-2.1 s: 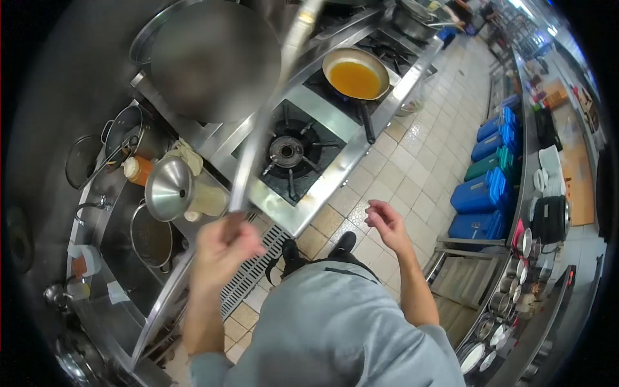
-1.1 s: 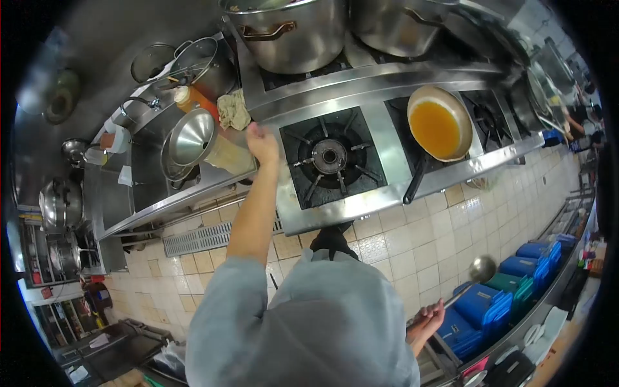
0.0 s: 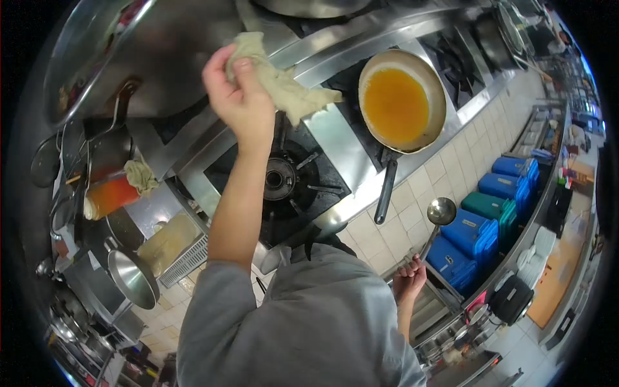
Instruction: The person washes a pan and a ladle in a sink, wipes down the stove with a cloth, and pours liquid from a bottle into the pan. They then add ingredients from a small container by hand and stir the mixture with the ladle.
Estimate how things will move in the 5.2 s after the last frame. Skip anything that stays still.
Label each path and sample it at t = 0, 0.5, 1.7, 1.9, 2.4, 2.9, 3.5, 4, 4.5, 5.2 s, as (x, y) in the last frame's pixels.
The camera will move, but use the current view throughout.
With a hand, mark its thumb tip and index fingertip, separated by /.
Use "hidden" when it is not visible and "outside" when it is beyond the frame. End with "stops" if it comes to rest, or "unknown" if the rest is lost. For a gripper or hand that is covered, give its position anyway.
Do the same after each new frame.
long metal ladle with wooden handle: (429, 242) (429, 258) (421, 257) (426, 260) (427, 273) (428, 262) (425, 257) (432, 256) (461, 234) (495, 202)
pale beige wiping cloth: (276, 82) (329, 102) (337, 104) (352, 132) (364, 177) (279, 257) (194, 170) (269, 271) (180, 188) (190, 185)
left hand: (248, 62)/(236, 51) (333, 117)/(337, 110) (340, 125)/(342, 115) (349, 142)/(353, 131) (370, 195)/(372, 185) (282, 268)/(285, 259) (208, 188)/(201, 172) (273, 281)/(268, 267) (193, 210)/(185, 194) (311, 210)/(301, 191)
right hand: (420, 258)/(419, 256) (417, 270)/(417, 270) (413, 271)/(413, 272) (416, 272)/(417, 272) (419, 281)/(420, 283) (421, 272)/(422, 277) (421, 266)/(422, 273) (425, 270)/(427, 275) (442, 260)/(442, 257) (458, 254)/(460, 240)

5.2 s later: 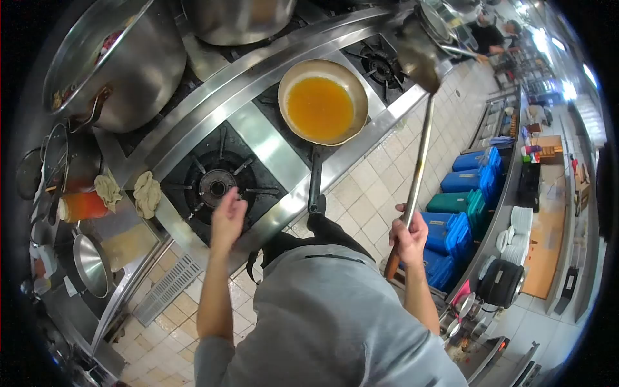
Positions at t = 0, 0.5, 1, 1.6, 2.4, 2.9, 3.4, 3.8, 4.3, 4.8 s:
long metal ladle with wooden handle: (421, 160) (394, 133) (392, 130) (372, 151) (396, 148) (395, 153) (370, 156) (390, 138) (390, 139) (376, 156)
left hand: (244, 203)/(235, 188) (326, 193)/(308, 171) (307, 193)/(294, 172) (306, 203)/(292, 192) (309, 209)/(292, 197) (280, 262)/(269, 258) (275, 285)/(263, 286) (274, 294)/(266, 295) (273, 288)/(264, 290) (279, 295)/(270, 296)
right hand: (396, 220)/(396, 208) (406, 170)/(398, 159) (402, 157)/(395, 151) (386, 178)/(379, 174) (401, 174)/(395, 168) (406, 180)/(399, 176) (386, 178)/(375, 176) (400, 171)/(389, 161) (396, 166)/(391, 158) (388, 184)/(380, 178)

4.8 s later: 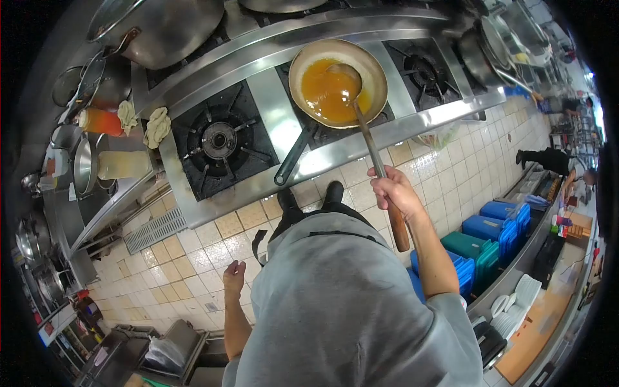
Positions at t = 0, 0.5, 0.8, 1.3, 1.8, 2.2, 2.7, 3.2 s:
long metal ladle with wooden handle: (371, 147) (364, 138) (396, 125) (400, 131) (368, 148) (361, 136) (403, 121) (396, 140)
left hand: (243, 264)/(236, 262) (239, 263)/(233, 262) (241, 260)/(235, 259) (241, 254)/(234, 253) (244, 257)/(235, 255) (242, 260)/(234, 259) (243, 252)/(235, 249) (243, 254)/(236, 253)
right hand: (375, 181)/(370, 174) (372, 173)/(364, 165) (396, 172)/(387, 157) (397, 167)/(394, 157) (381, 189)/(373, 180) (376, 175)/(367, 167) (402, 177)/(397, 159) (393, 172)/(394, 164)

